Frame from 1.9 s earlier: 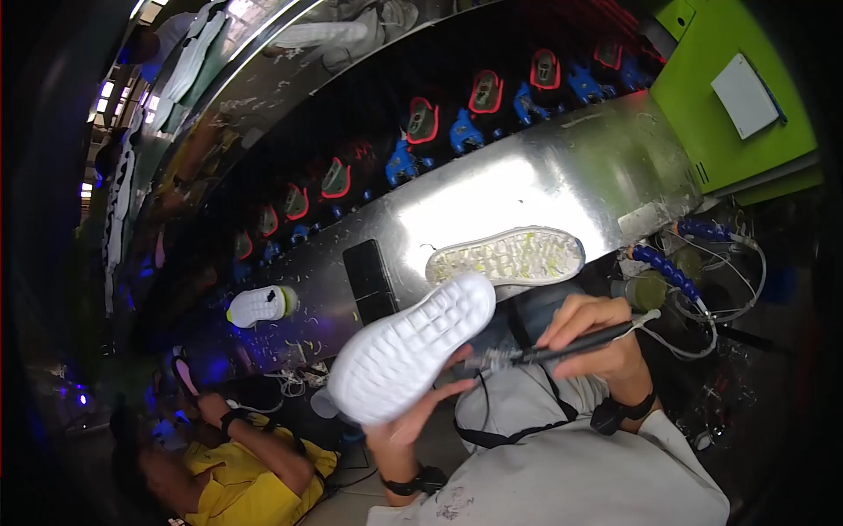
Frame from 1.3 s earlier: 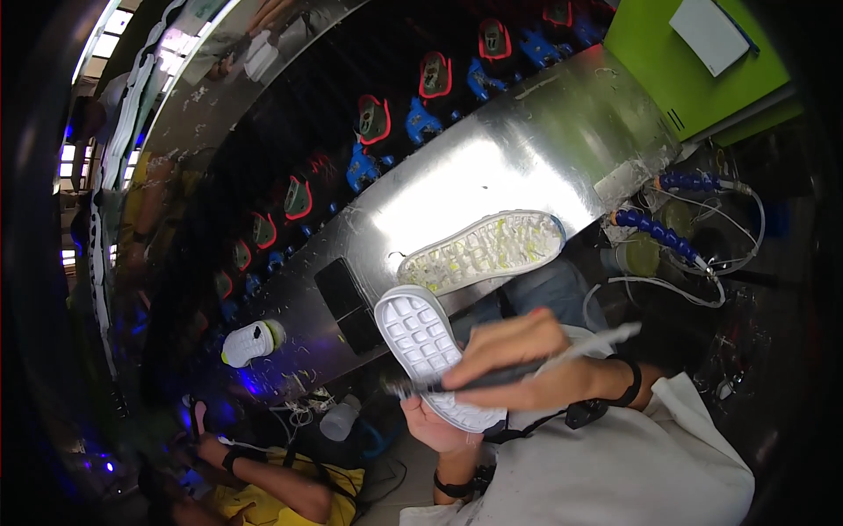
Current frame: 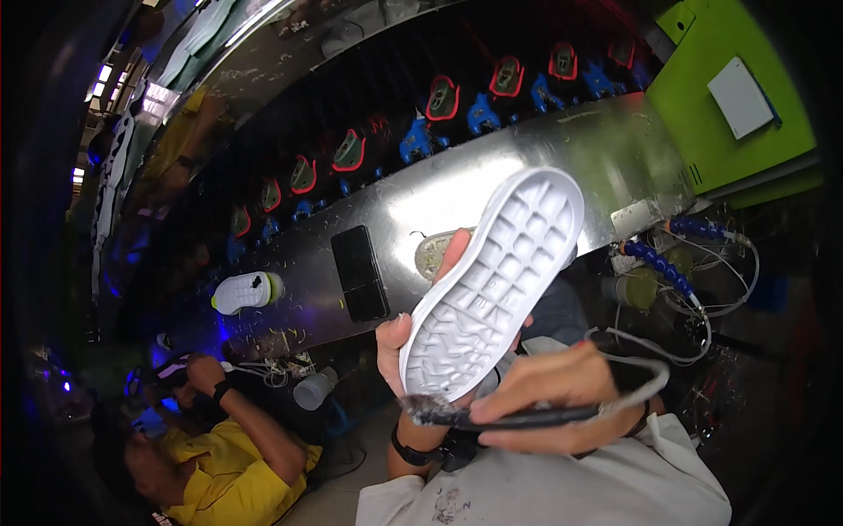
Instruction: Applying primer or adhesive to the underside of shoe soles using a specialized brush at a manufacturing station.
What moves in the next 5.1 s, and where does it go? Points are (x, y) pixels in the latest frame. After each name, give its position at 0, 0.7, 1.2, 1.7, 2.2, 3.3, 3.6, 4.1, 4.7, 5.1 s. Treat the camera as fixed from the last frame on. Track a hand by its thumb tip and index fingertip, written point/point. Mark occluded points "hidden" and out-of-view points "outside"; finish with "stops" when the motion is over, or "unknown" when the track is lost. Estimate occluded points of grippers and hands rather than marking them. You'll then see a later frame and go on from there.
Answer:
black adhesive brush with hose: (507, 418) (514, 383) (564, 303) (552, 282) (595, 309) (437, 316) (431, 389) (490, 391) (515, 358) (395, 381)
white shoe sole: (493, 285) (403, 255) outside stops
white shoe sole: hidden outside (211, 20) (195, 31) (493, 364) (424, 343) (406, 317) (464, 286) (394, 340) (394, 352)
left hand: (389, 320)/(468, 237) (328, 296)/(380, 198) (235, 37)/(201, 56) (234, 39)/(185, 55) (432, 329)/(425, 317) (391, 373)/(433, 351) (378, 365)/(423, 332) (403, 310)/(464, 293) (340, 358)/(394, 328) (358, 393)/(389, 355)
right hand: (497, 444)/(481, 418) (481, 366)/(480, 351) (553, 321)/(549, 287) (552, 301)/(553, 274) (589, 333)/(591, 304) (420, 321)/(409, 299) (426, 391)/(413, 374) (479, 390)/(470, 369) (504, 381)/(508, 348) (398, 390)/(378, 365)

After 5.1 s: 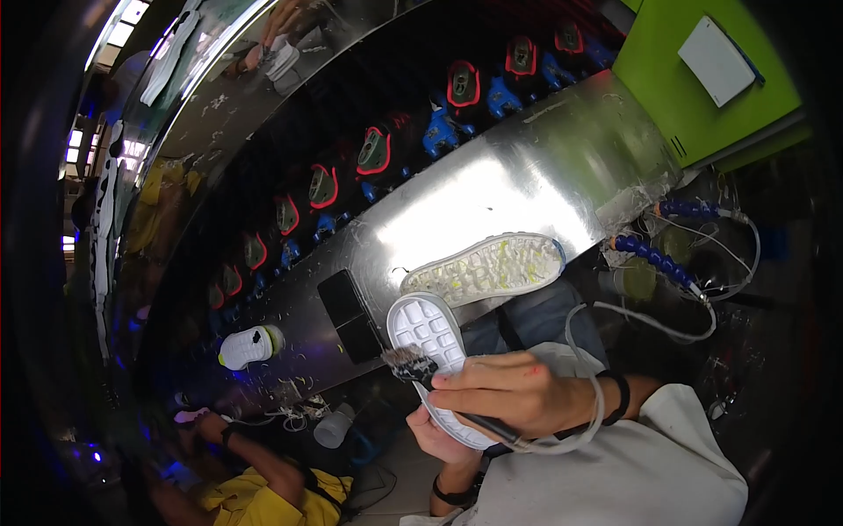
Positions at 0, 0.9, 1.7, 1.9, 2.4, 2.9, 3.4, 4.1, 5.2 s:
black adhesive brush with hose: (458, 401) (559, 411) (521, 433) (541, 432) (559, 324) (446, 384) (491, 428) (491, 400) (490, 487)
white shoe sole: (437, 368) (503, 354) (349, 344) outside outside stops
white shoe sole: (169, 60) (169, 60) (169, 60) (169, 60) (167, 228) (432, 401) (400, 369) (389, 380) (454, 372)
left hand: (407, 415)/(432, 372) (423, 379)/(492, 303) (278, 383)/(309, 263) (129, 81)/(142, 56) (232, 250)/(193, 244) (409, 423)/(452, 394) (381, 392)/(432, 354) (352, 400)/(389, 364) (348, 394)/(422, 312)
right hand: (460, 408)/(441, 390) (554, 429)/(538, 423) (472, 418)/(466, 392) (524, 461)/(528, 446) (557, 347)/(555, 315) (439, 403)/(429, 385) (469, 456)/(453, 443) (482, 416)/(477, 393) (504, 486)/(478, 477)

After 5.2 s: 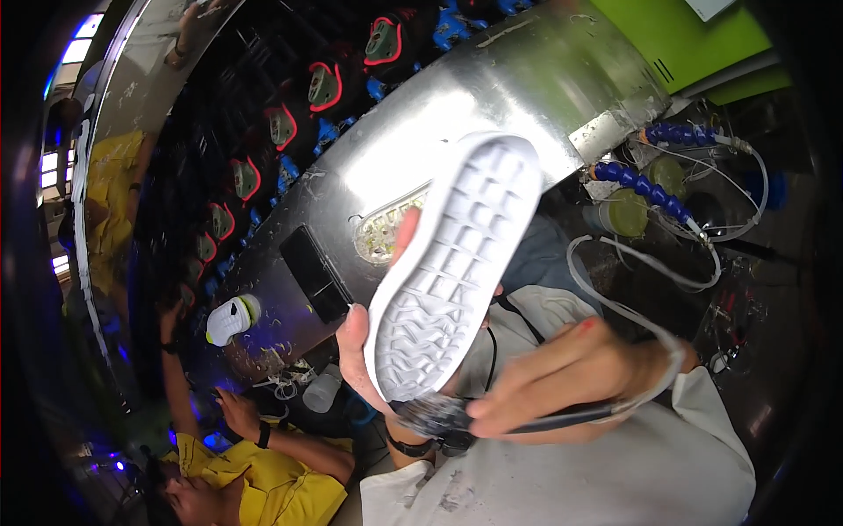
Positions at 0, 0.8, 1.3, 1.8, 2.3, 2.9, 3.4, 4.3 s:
black adhesive brush with hose: (507, 423) (452, 473) (361, 239) (396, 463) (497, 258) (505, 237) (418, 342) (430, 418)
white shoe sole: (456, 267) (384, 293) (309, 330) (201, 317) hidden hidden hidden hidden
white shoe sole: (76, 169) (76, 169) (76, 169) (76, 169) (76, 169) (89, 212) (388, 336) (444, 302)
left hand: (328, 310)/(414, 215) (288, 355)/(388, 211) (279, 362)/(313, 272) (191, 370)/(216, 242) (110, 150)/(106, 120) (111, 229)/(104, 239) (373, 363)/(418, 328) (370, 309)/(417, 302)
right hand: (522, 423)/(493, 410) (467, 479)/(431, 465) (363, 258)/(353, 243) (415, 482)/(378, 458) (519, 275)/(502, 248) (511, 251)/(504, 215) (418, 340)/(396, 325) (439, 423)/(410, 418)

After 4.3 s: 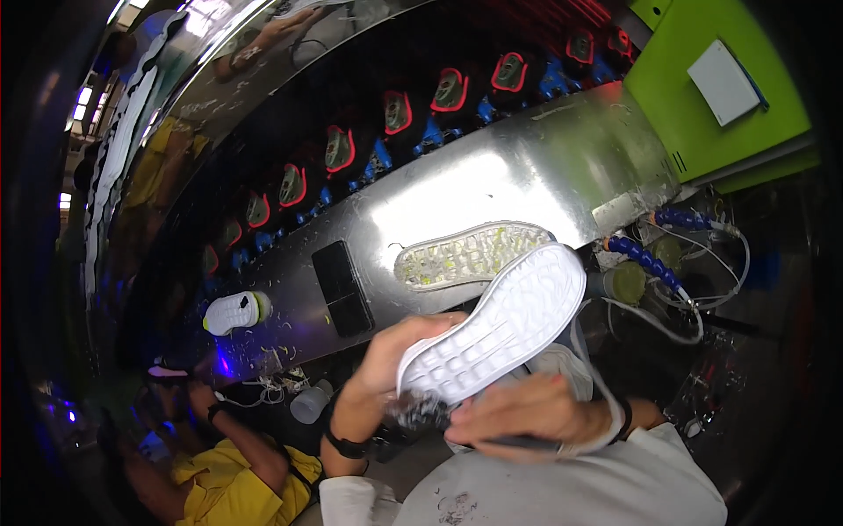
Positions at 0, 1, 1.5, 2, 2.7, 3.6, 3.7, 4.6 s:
black adhesive brush with hose: (481, 431) (455, 446) (494, 461) (459, 460) (424, 253) (525, 300) (524, 298) (433, 362)
white shoe sole: (498, 325) (422, 330) (447, 346) (435, 367) (335, 337) hidden hidden hidden
white shoe sole: (75, 167) (75, 167) (75, 167) (75, 167) (75, 167) (119, 103) (117, 109) (398, 379)
left hand: (425, 322)/(466, 324) (372, 370)/(416, 318) (356, 355)/(437, 285) (313, 391)/(419, 301) (294, 359)/(341, 281) (155, 122)/(124, 144) (151, 126)/(122, 148) (380, 407)/(402, 373)
right hand: (486, 438)/(464, 430) (455, 445)/(445, 428) (503, 462)/(483, 451) (457, 470)/(441, 447) (411, 278)/(406, 254) (523, 317)/(526, 284) (524, 316)/(525, 285) (416, 370)/(408, 350)

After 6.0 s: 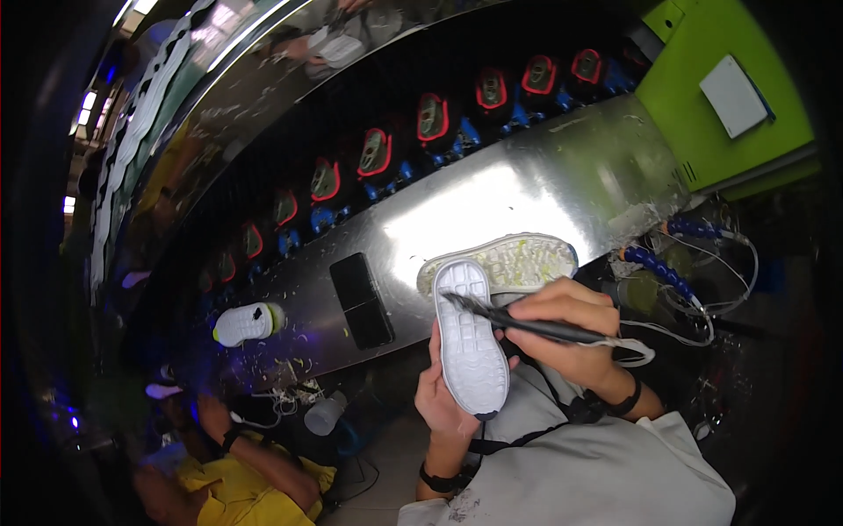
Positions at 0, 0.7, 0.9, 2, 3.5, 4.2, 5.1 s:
black adhesive brush with hose: (529, 325) (525, 440) (549, 390) (514, 471) (656, 305) (660, 340) (651, 331)
white shoe sole: (469, 339) (469, 329) (491, 332) (375, 211) (378, 233) (468, 323) outside
left hand: (434, 364)/(445, 317) (396, 361)/(431, 295) (403, 368)/(464, 288) (294, 270)/(335, 148) (451, 400)/(286, 476) (498, 448)/outside outside
right hand: (511, 336)/(511, 316) (524, 442)/(515, 426) (535, 409)/(532, 386) (495, 454)/(485, 443) (655, 314)/(655, 291) (663, 352)/(664, 319) (655, 356)/(656, 320)

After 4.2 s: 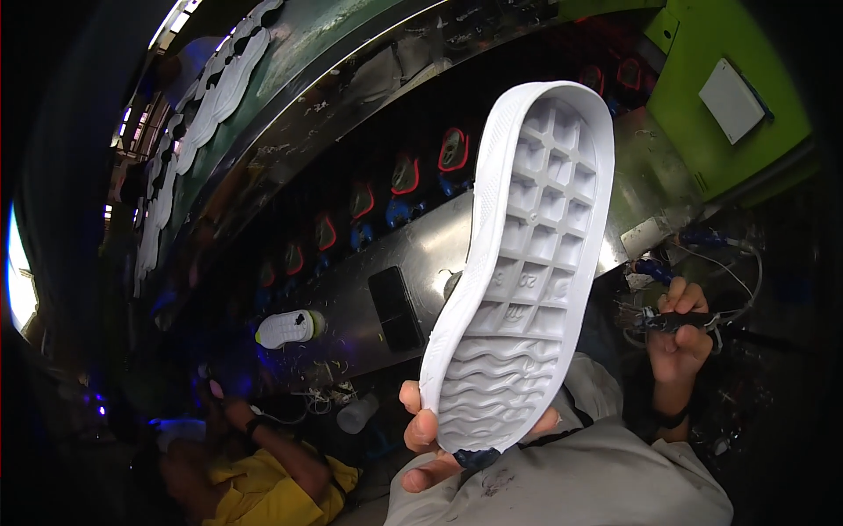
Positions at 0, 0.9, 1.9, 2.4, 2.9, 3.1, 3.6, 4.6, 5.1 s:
black adhesive brush with hose: (674, 321) (665, 310) (598, 326) (591, 317) (600, 325) (569, 333) (484, 378) (544, 363) (483, 356)
white shoe sole: (522, 270) outside outside outside outside hidden hidden hidden hidden
white shoe sole: (240, 72) (240, 72) (240, 72) (226, 75) (461, 297) (482, 357) (443, 374) (451, 322) (455, 356)
left hand: (540, 402)/(417, 508) (518, 10)/outside (84, 411)/(119, 432) (268, 92)/(231, 102) (474, 353)/(460, 302) (492, 389)/(484, 354) (417, 408)/(455, 381) (413, 334)/(453, 301) (414, 381)/(447, 345)
right hand: (677, 330)/(677, 303) (670, 333)/(668, 300) (601, 337)/(599, 318) (592, 328)/(590, 310) (591, 348)/(597, 322) (556, 348)/(565, 325) (473, 391)/(463, 371) (535, 385)/(538, 355) (468, 371)/(464, 352)

